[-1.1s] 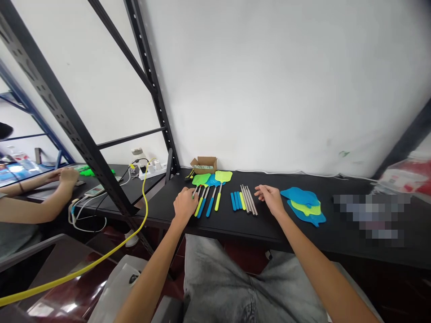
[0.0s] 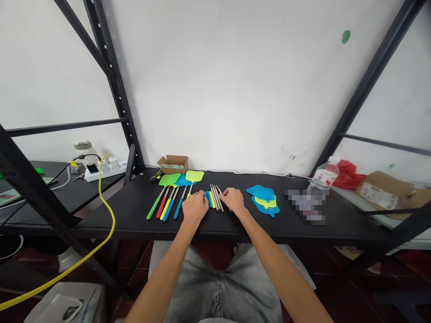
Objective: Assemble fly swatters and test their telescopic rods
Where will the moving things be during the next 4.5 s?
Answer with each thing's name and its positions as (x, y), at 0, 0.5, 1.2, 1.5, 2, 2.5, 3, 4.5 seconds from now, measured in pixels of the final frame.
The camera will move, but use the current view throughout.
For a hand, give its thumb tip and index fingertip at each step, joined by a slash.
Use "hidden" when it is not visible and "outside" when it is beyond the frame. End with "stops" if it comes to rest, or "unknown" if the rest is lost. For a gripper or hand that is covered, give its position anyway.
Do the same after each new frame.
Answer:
metal telescopic rod: (223, 196) (225, 193) (231, 186) (230, 186) (230, 184) (230, 184) (230, 183) (223, 186)
left hand: (204, 198)/(204, 196) (204, 198)/(204, 194) (208, 198)/(208, 194) (205, 199)/(208, 193) (205, 198)/(207, 191) (204, 195)/(207, 187) (203, 195)/(208, 190) (206, 195)/(210, 190)
right hand: (222, 194)/(224, 195) (227, 188)/(229, 196) (231, 183)/(230, 186) (230, 183)/(230, 185) (231, 182)/(230, 184) (231, 182)/(229, 183) stops

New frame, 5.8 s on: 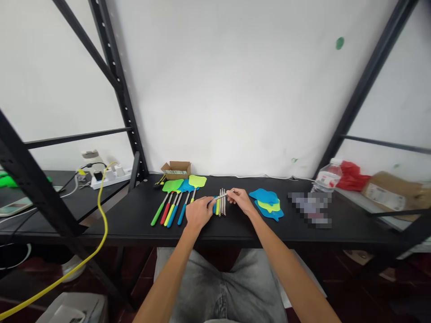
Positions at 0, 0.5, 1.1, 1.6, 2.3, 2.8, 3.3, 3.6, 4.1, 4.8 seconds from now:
blue swatter head: (265, 196) (265, 196) (265, 196) (260, 194) (260, 187) (251, 179) (242, 184) (243, 183) (242, 181) (243, 179)
right hand: (229, 191)/(230, 198) (228, 192)/(229, 199) (232, 191)/(230, 195) (253, 196)/(263, 185) (261, 189)/(264, 190) (253, 175)/(251, 182) (250, 180)/(250, 191) (243, 183)/(245, 189) (240, 183)/(240, 188) (241, 182)/(240, 188)

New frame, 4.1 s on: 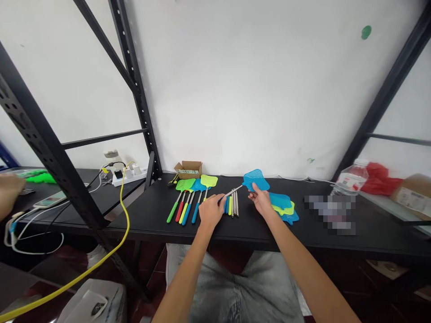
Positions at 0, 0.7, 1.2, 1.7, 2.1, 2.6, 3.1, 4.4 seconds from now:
metal telescopic rod: (232, 192) (232, 191) (232, 192) (231, 193) (231, 193) (231, 194) (233, 193) (211, 192)
blue swatter head: (255, 181) (256, 179) (256, 180) (254, 182) (253, 181) (254, 181) (253, 180) (215, 182)
right hand: (253, 183)/(252, 188) (254, 182)/(252, 189) (252, 183)/(252, 190) (252, 184)/(250, 191) (250, 185)/(249, 192) (252, 186)/(249, 192) (250, 185)/(246, 193) (246, 188)/(242, 193)

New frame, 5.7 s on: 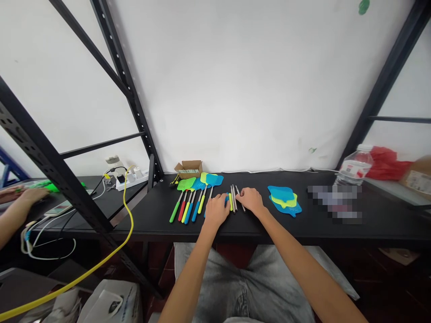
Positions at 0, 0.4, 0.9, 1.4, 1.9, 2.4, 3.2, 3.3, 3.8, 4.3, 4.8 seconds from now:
metal telescopic rod: (240, 198) (245, 191) (246, 189) (249, 186) stops
right hand: (239, 196)/(241, 198) (245, 187)/(243, 193) (248, 185)/(246, 191) (251, 184)/(251, 189) (250, 182)/(250, 187) (250, 182)/(249, 187) (250, 183)/(249, 185) (250, 183)/(249, 184) (250, 183)/(249, 184) (248, 183)/(247, 186) (247, 183)/(247, 189)

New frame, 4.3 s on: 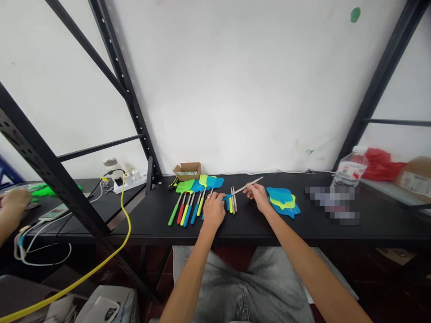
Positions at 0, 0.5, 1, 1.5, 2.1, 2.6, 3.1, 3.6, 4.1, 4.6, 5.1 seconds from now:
metal telescopic rod: (248, 186) (246, 186) (245, 186) (245, 187) (243, 189) stops
right hand: (247, 185)/(246, 188) (246, 185)/(246, 191) (244, 186)/(244, 191) (242, 187)/(242, 194) (239, 190)/(238, 194) (238, 192)/(237, 195) (239, 192)/(237, 195) (238, 193)/(237, 197) (237, 194)/(236, 197) (249, 182)/(245, 184) (266, 194)/(277, 185)

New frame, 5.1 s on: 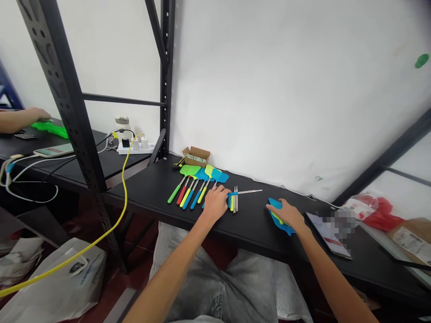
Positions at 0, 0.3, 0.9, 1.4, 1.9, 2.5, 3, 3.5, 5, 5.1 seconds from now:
blue swatter head: (278, 205) (278, 204) (280, 200) (285, 194) (278, 189) (268, 182) stops
right hand: (269, 203)/(280, 199) (270, 203)/(282, 197) (276, 200)/(286, 195) (285, 200)/(287, 198) unknown

